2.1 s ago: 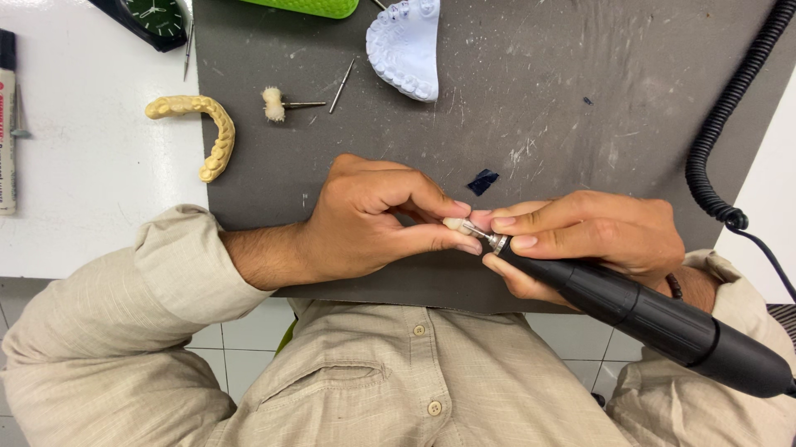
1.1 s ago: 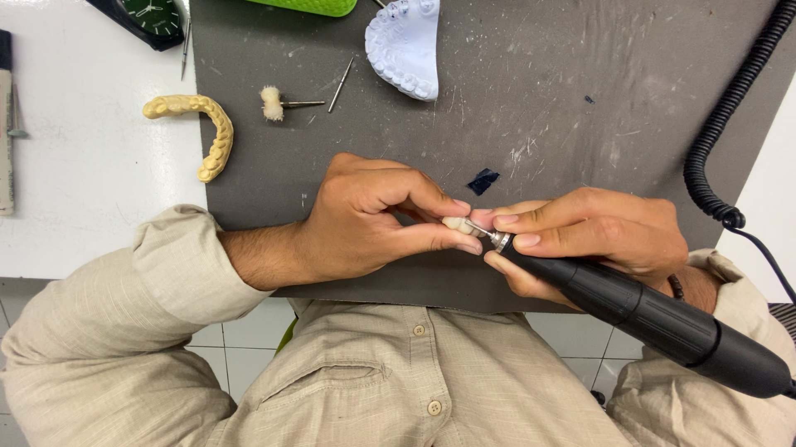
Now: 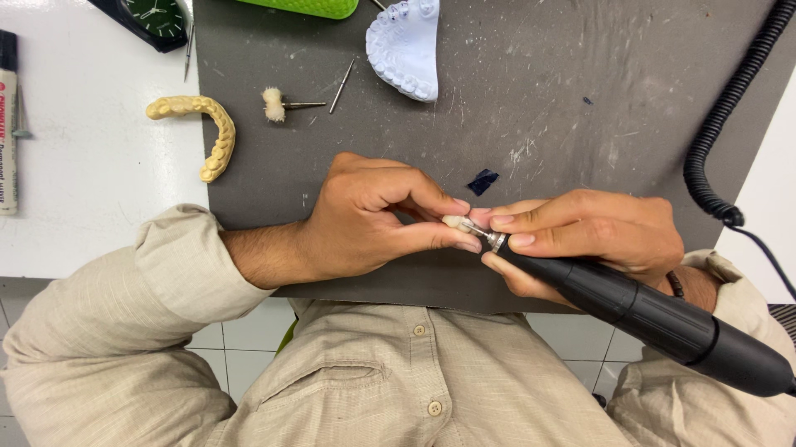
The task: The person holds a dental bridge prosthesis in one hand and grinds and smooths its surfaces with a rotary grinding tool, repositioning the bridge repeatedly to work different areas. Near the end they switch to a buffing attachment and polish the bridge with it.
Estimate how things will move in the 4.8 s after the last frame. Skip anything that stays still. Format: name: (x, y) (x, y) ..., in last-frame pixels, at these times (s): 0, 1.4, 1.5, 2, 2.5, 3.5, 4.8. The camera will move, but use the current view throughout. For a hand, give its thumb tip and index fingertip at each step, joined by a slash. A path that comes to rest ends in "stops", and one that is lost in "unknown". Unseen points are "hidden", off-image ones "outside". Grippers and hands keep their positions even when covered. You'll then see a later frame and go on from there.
white dental bridge: (459, 223) (481, 192) (483, 191) (486, 190) (476, 184) (474, 164) (466, 190)
black rotary grinding handpiece: (638, 312) (610, 259) (600, 258) (599, 259) (580, 274) (574, 236) (554, 244)
left hand: (463, 241)/(452, 211) (460, 205)/(478, 168) (462, 206)/(479, 174) (461, 202)/(479, 182) (462, 198)/(489, 166) (450, 171)/(466, 123) (460, 218)/(486, 156)
right hand: (491, 260)/(516, 234) (507, 201)/(548, 151) (507, 207)/(553, 157) (505, 204)/(552, 156) (492, 215)/(530, 176) (493, 183)/(531, 136) (480, 182)/(508, 155)

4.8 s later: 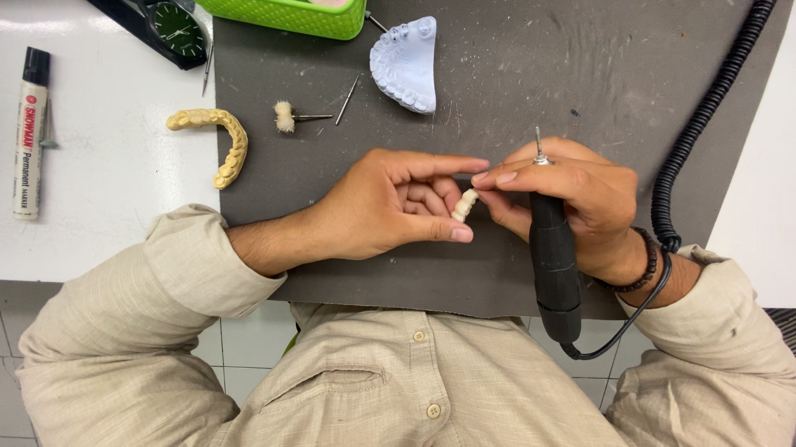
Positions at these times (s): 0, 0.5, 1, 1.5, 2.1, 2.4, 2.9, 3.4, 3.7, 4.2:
white dental bridge: (465, 205) (468, 197) (479, 216) (481, 218) (475, 218) stops
black rotary grinding handpiece: (553, 258) (651, 283) (635, 311) (634, 317) (630, 319) (624, 321) (620, 327) stops
left hand: (460, 233)/(485, 172) (463, 230)/(491, 166) (473, 241)/(505, 190) (477, 241)/(509, 191) (470, 241)/(503, 193) (468, 242)/(501, 194) (466, 241)/(499, 195) stops
right hand: (479, 198)/(506, 171) (520, 231)/(536, 206) (502, 248)/(525, 222) (504, 250)/(522, 227) (500, 252)/(518, 229) (497, 254)/(516, 232) (496, 266)/(511, 239) stops

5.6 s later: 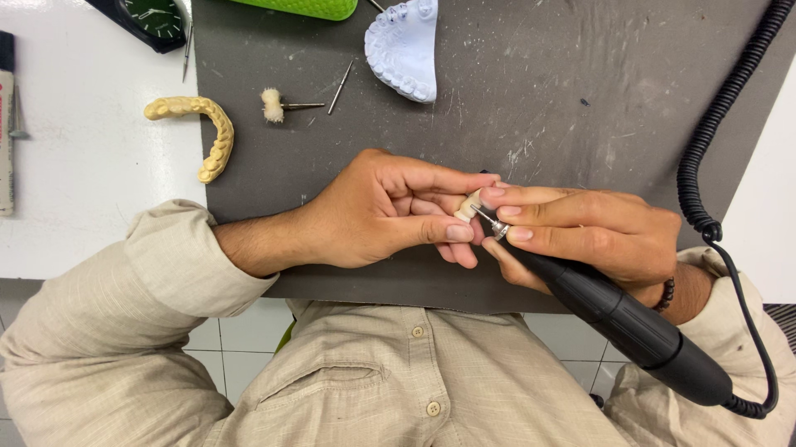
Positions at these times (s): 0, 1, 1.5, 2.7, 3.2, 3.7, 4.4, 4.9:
white dental bridge: (468, 207) (468, 206) (469, 206) (470, 205) (466, 203) (482, 183) (479, 188) (464, 161)
black rotary grinding handpiece: (612, 314) (610, 316) (611, 314) (615, 314) (609, 313) (648, 293) (587, 259) (573, 228)
left hand: (458, 228)/(496, 182) (456, 227)/(494, 182) (455, 227)/(495, 182) (456, 227)/(495, 181) (455, 225)/(494, 178) (454, 198)/(498, 172) (452, 187)/(485, 175) (437, 156)/(462, 151)
right hand: (497, 262)/(512, 231) (492, 254)/(512, 226) (494, 262)/(513, 232) (494, 252)/(523, 224) (491, 254)/(507, 224) (539, 242)/(589, 200) (507, 201)/(553, 160) (484, 166)/(532, 120)

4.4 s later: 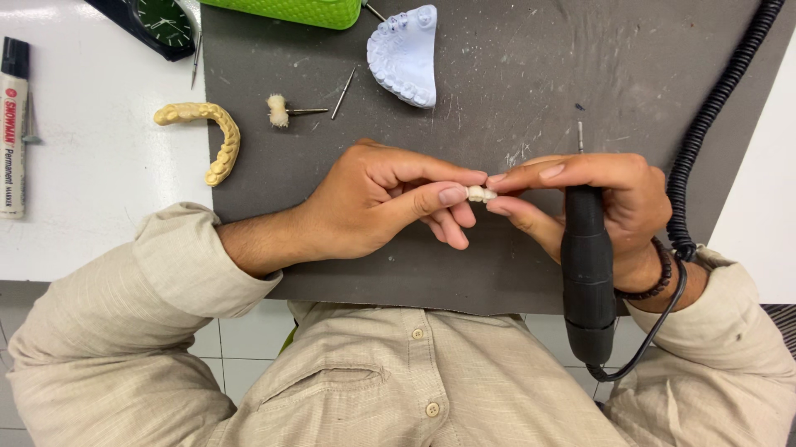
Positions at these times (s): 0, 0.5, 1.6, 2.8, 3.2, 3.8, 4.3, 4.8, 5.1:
white dental bridge: (479, 194) (463, 167) (451, 151) (445, 160) (446, 160) (449, 160) (447, 117) (448, 120) (451, 128)
black rotary grinding handpiece: (587, 263) (573, 233) (547, 214) (557, 220) (559, 220) (564, 219) (539, 181) (544, 182) (549, 190)
left hand: (451, 192)/(484, 180) (436, 162)/(461, 157) (427, 171)/(442, 155) (424, 169)/(439, 152) (424, 167)/(438, 150) (431, 168)/(442, 147) (426, 129)/(438, 103) (430, 135)/(440, 107) (430, 141)/(440, 120)
right hand: (507, 206)/(551, 166) (483, 172)/(530, 127) (472, 167)/(514, 129) (475, 164)/(520, 122) (477, 165)/(520, 123) (476, 165)/(520, 119) (471, 129)/(505, 82) (473, 129)/(510, 83) (473, 133)/(510, 87)

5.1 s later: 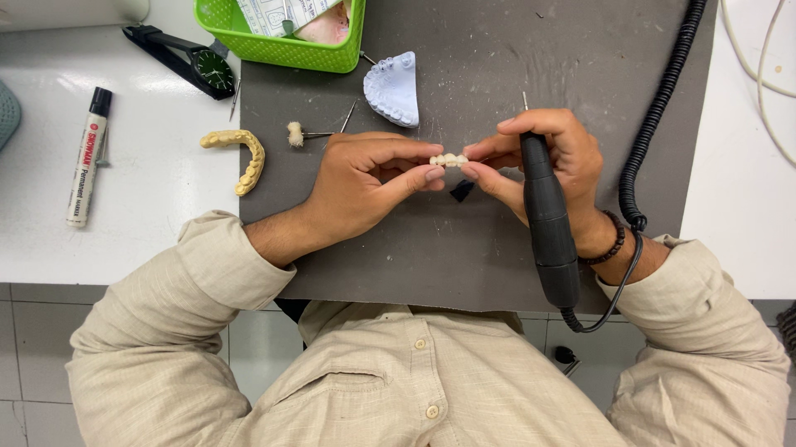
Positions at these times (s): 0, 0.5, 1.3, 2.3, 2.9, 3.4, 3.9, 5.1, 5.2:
white dental bridge: (449, 160) (449, 160) (450, 160) (449, 154) (450, 151) (450, 171) (466, 179) (457, 135) (457, 136)
black rotary grinding handpiece: (547, 215) (549, 215) (553, 216) (550, 212) (545, 208) (544, 220) (568, 223) (685, 67) (685, 71)
left hand: (430, 173)/(439, 153) (431, 173)/(440, 154) (432, 173)/(441, 154) (431, 167)/(438, 147) (428, 161)/(437, 147) (442, 193)/(468, 147) (442, 169)/(466, 159) (428, 140)/(442, 133) (430, 140)/(443, 132)
right hand: (471, 164)/(502, 121) (472, 166)/(505, 123) (475, 167)/(510, 122) (473, 162)/(506, 117) (472, 157)/(505, 115) (474, 172)/(499, 131) (494, 172)/(513, 127) (580, 67)/(546, 102) (573, 73)/(552, 103)

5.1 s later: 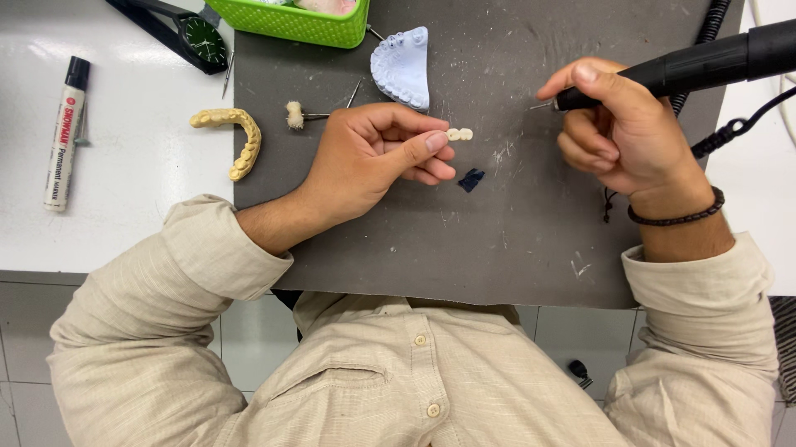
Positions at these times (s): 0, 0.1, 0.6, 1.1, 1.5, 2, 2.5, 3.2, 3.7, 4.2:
white dental bridge: (459, 134) (459, 135) (462, 134) (463, 140) (470, 173) (472, 181) (472, 175) (490, 201) stops
black rotary grinding handpiece: (690, 70) (691, 74) (734, 50) (717, 70) (593, 175) (582, 185) (658, 176) (649, 286) (651, 293) (643, 298)
left hand: (429, 138)/(444, 131) (431, 138)/(445, 131) (434, 137)/(447, 129) (434, 144)/(449, 135) (441, 179)/(456, 168) (449, 195)/(465, 176) (457, 198)/(492, 155) (476, 221)/(509, 176) stops
right hand: (584, 68)/(549, 102) (577, 74)/(555, 104) (655, 56)/(619, 83) (667, 61)/(657, 29) (504, 176)/(552, 132) (496, 183)/(545, 145) (627, 177)/(598, 97) (517, 236)/(539, 207) (524, 244)/(543, 210) (521, 243)/(537, 215)

